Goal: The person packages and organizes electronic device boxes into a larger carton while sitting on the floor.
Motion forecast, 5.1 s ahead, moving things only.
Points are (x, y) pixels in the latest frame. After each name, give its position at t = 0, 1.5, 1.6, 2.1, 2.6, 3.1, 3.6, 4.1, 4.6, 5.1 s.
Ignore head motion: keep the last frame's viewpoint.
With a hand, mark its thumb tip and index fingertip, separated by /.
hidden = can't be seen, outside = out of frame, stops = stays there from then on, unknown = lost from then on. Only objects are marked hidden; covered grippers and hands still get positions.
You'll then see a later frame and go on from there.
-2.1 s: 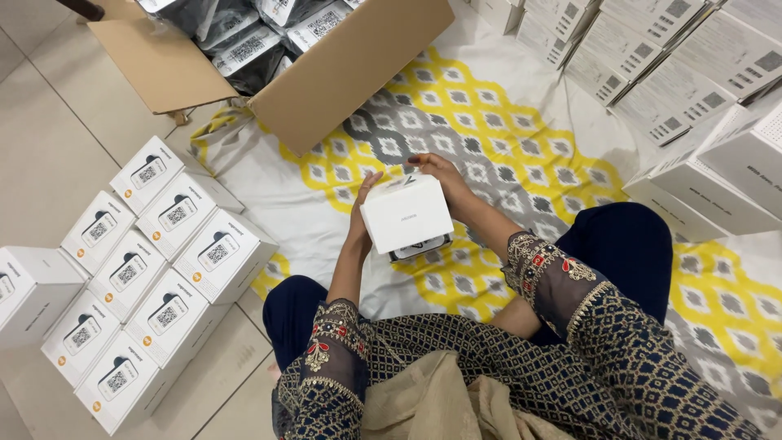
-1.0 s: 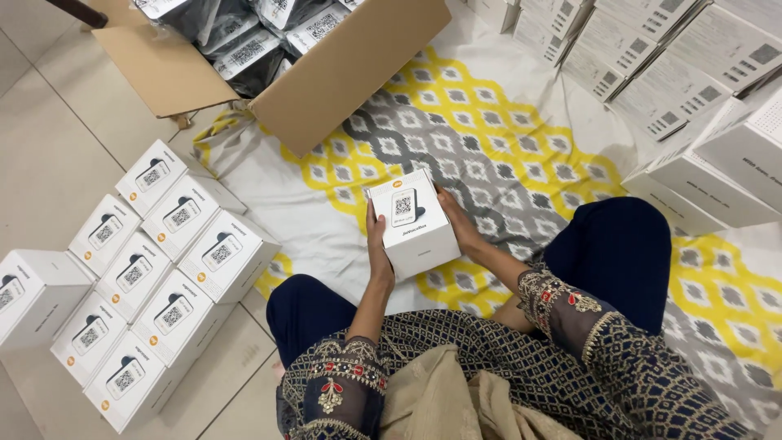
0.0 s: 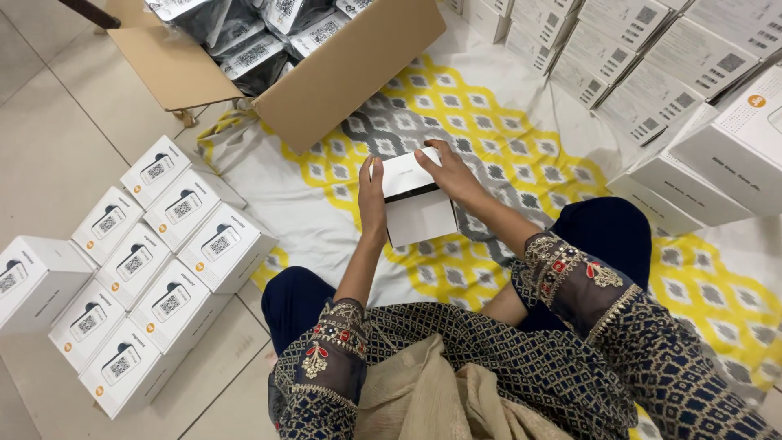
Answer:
white product box with QR device picture: (415, 198) (410, 171) (411, 174) (410, 182) (408, 177) (417, 180) (415, 186) (413, 197) (192, 196) (45, 262)
left hand: (377, 163)/(373, 155) (369, 177)/(364, 160) (367, 177)/(365, 164) (365, 187)/(372, 183) (369, 180)/(372, 170) (375, 176)/(383, 169) (389, 190)/(381, 174) (375, 180)/(405, 188) (228, 223)/(234, 206) (89, 285)/(60, 296)
right hand: (418, 154)/(428, 143) (452, 140)/(437, 131) (452, 138)/(438, 132) (455, 159)/(448, 159) (451, 150)/(442, 153) (459, 165)/(441, 147) (430, 181)/(441, 155) (435, 171)/(434, 164) (256, 197)/(294, 145) (95, 236)/(139, 208)

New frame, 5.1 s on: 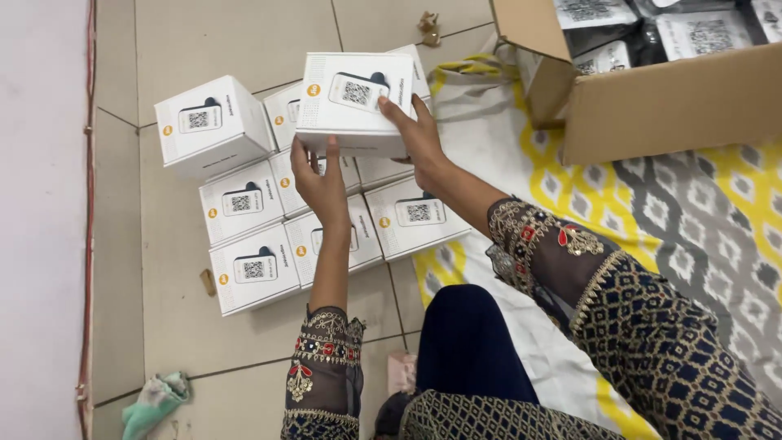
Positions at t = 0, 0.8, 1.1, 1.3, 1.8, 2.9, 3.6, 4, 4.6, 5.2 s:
white product box with QR device picture: (357, 104) (282, 77) (282, 77) (286, 87) (290, 75) (313, 81) stops
white product box with QR device picture: (213, 125) (213, 125) (192, 109) (204, 125) (204, 111) (258, 122) stops
plastic-wrapped QR code device: (703, 34) (703, 34) (703, 34) (703, 34) (703, 34) (703, 34) (688, 19) (707, 6) (648, 135) (668, 203)
left hand: (332, 138)/(298, 131) (324, 128)/(291, 102) (255, 85)/(225, 60) (225, 86)/(190, 71) (237, 94)/(216, 79) (606, 47)/(624, 18) (669, 4)/(628, 26) (679, 1)/(657, 5) (586, 137)/(582, 135) (648, 187)/(624, 145)
right hand: (382, 100)/(404, 92) (337, 122)/(341, 85) (331, 135)/(319, 90) (312, 137)/(280, 91) (315, 115)/(291, 83) (606, 57)/(619, 36) (625, 56)/(674, 18) (620, 60)/(672, 13) (639, 181)/(718, 149) (674, 228)/(698, 215)

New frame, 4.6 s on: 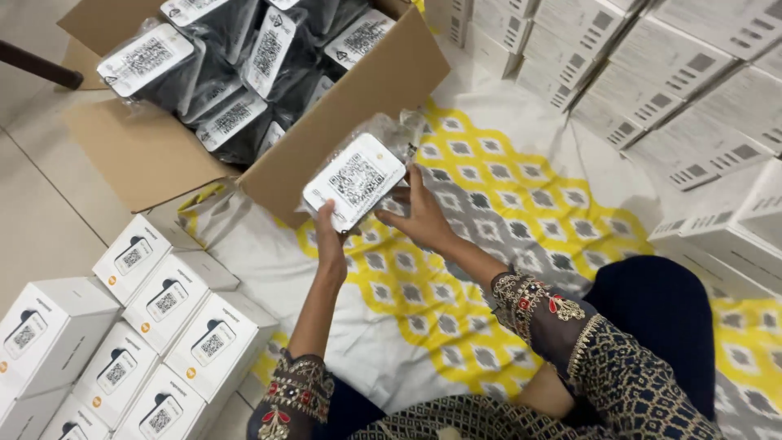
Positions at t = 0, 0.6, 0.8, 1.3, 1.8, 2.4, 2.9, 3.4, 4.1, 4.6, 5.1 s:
plastic-wrapped QR code device: (357, 181) (421, 204) (408, 214) stops
white product box with QR device picture: hidden outside outside outside (631, 176) (446, 256) (448, 250) (434, 264) (455, 286) (462, 286) (451, 284)
left hand: (328, 204)/(336, 195) (406, 200)/(358, 190) (487, 169)/(456, 145) outside/(747, 116) (599, 154)/(587, 148) (400, 273)/(406, 244) (418, 275)/(410, 250) (399, 280)/(402, 265) (459, 330)/(416, 261) (453, 318)/(420, 266) (452, 305)/(403, 258)
right hand: (376, 216)/(407, 158) (446, 214)/(461, 187) (488, 186)/(507, 155) outside (659, 189)/(742, 157) (464, 274)/(490, 234) (473, 300)/(470, 230) (460, 319)/(457, 238) (466, 321)/(452, 289) (457, 275)/(461, 259) (460, 271)/(456, 265)

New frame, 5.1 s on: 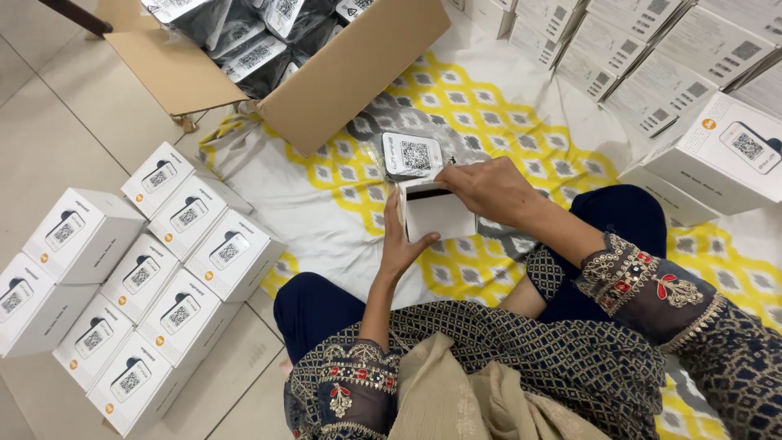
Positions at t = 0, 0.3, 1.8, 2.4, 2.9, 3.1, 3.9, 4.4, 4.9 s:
white cardboard insert: hidden hidden (434, 242) (436, 241) (433, 217) (432, 213) stops
left hand: (441, 234)/(396, 189) (433, 228)/(405, 190) (408, 219)/(398, 201) (410, 223)/(402, 225) (413, 218)/(402, 211) (412, 223)/(404, 210) (411, 222)/(404, 209) (407, 224)/(399, 204) (408, 221)/(398, 205)
right hand: (448, 185)/(445, 181) (444, 148)/(447, 143) (447, 269)/(435, 207) (442, 255)/(429, 201) (444, 254)/(429, 193) (447, 247)/(429, 191) (445, 234)/(431, 181) (456, 219)/(468, 190) (451, 217)/(474, 186)

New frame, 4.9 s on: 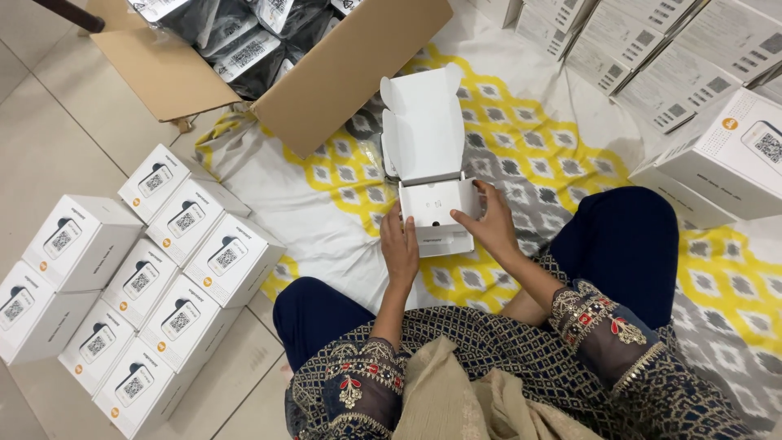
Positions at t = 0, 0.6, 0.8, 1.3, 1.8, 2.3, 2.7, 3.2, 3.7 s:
white cardboard insert: (436, 204) (431, 213) (429, 219) (431, 230) (438, 224) (436, 217) (433, 209) (429, 204) (425, 199)
left hand: (408, 219)/(398, 202) (408, 222)/(395, 207) (408, 227)/(396, 208) (408, 228)/(395, 208) (409, 223)/(400, 227) (409, 218)/(398, 213) (413, 208)/(400, 193) (408, 202)/(399, 189) (383, 190)/(375, 178)
right hand: (453, 214)/(477, 182) (453, 218)/(472, 180) (453, 225)/(472, 186) (443, 245)/(452, 207) (447, 233)/(462, 196) (450, 215)/(475, 179) (444, 204)/(470, 177) (435, 221)/(411, 198) (433, 223)/(412, 194)

